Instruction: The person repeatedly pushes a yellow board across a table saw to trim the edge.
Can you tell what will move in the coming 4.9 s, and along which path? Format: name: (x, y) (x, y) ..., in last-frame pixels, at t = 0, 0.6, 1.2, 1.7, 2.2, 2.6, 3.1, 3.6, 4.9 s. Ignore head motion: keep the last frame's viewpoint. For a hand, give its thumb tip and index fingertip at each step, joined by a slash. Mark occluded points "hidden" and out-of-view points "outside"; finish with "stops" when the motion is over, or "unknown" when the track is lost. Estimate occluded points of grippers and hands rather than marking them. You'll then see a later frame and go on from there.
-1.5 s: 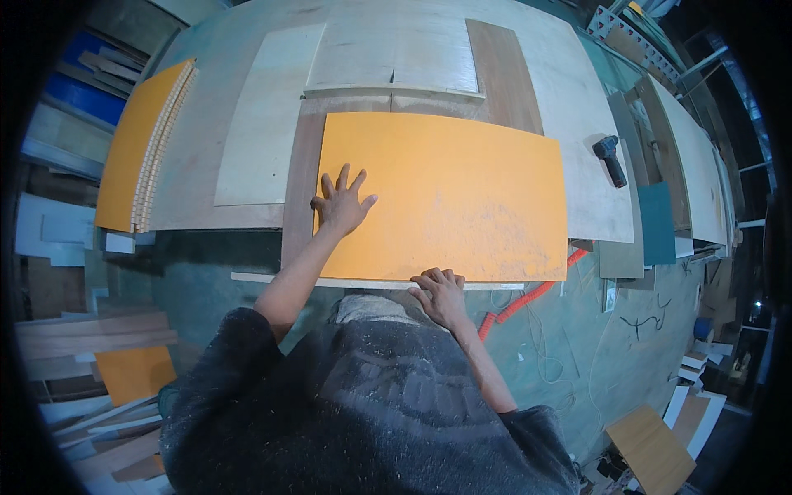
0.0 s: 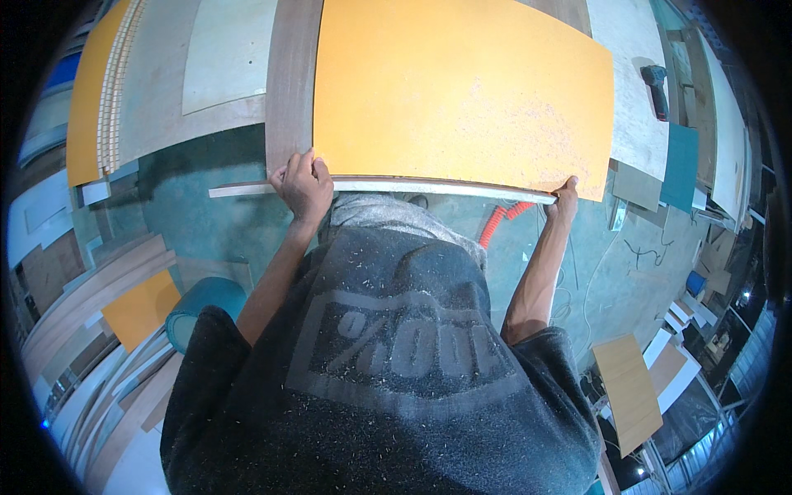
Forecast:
yellow board: (464, 89) (465, 90) (475, 93) (478, 84) (480, 2) outside outside outside (476, 77)
wooden saw sled with fences: (290, 87) (290, 88) (292, 70) (292, 57) outside outside outside outside (291, 63)
left hand: (319, 161)/(315, 150) (314, 166)/(313, 159) (313, 143)/(303, 136) (375, 71)/(359, 39) outside outside outside outside (350, 95)/(318, 72)
right hand: (575, 177)/(563, 167) (574, 179)/(563, 175) (566, 185)/(576, 195) (427, 195)/(432, 166) (428, 82)/(437, 57) (430, 9)/outside outside outside (521, 164)/(526, 163)

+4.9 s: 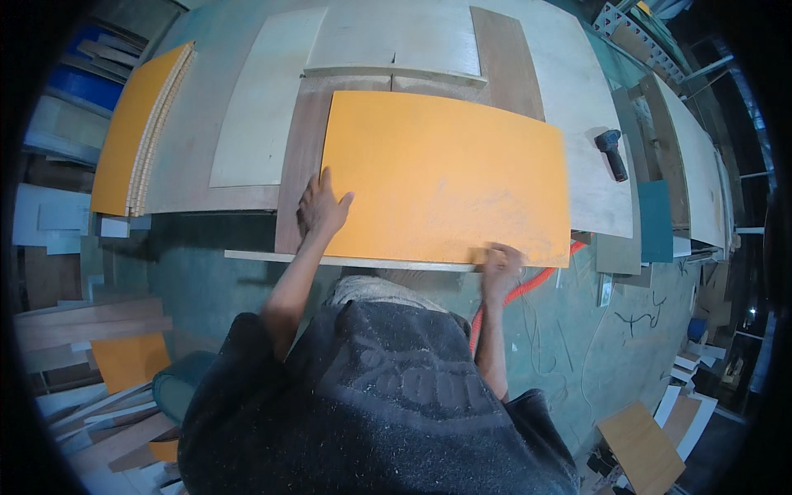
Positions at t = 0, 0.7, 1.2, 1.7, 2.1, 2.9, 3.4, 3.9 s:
yellow board: (448, 177) (445, 182) (449, 187) (451, 188) (456, 186) (455, 155) (457, 91) (447, 48)
wooden saw sled with fences: (304, 161) (304, 175) (307, 180) (309, 178) (312, 168) (312, 133) (326, 70) (328, 41)
left hand: (349, 193)/(325, 172) (331, 242)/(321, 227) (329, 242)/(325, 233) (326, 244)/(325, 237) (328, 241)/(325, 236) (367, 144)/(360, 118) (372, 76)/(367, 57) (380, 36)/(375, 23)
right hand: (491, 248)/(496, 247) (551, 251)/(542, 245) (554, 250)/(544, 245) (553, 253)/(544, 249) (551, 252)/(549, 254) (410, 246)/(415, 221) (414, 153)/(420, 134) (415, 92)/(423, 83)

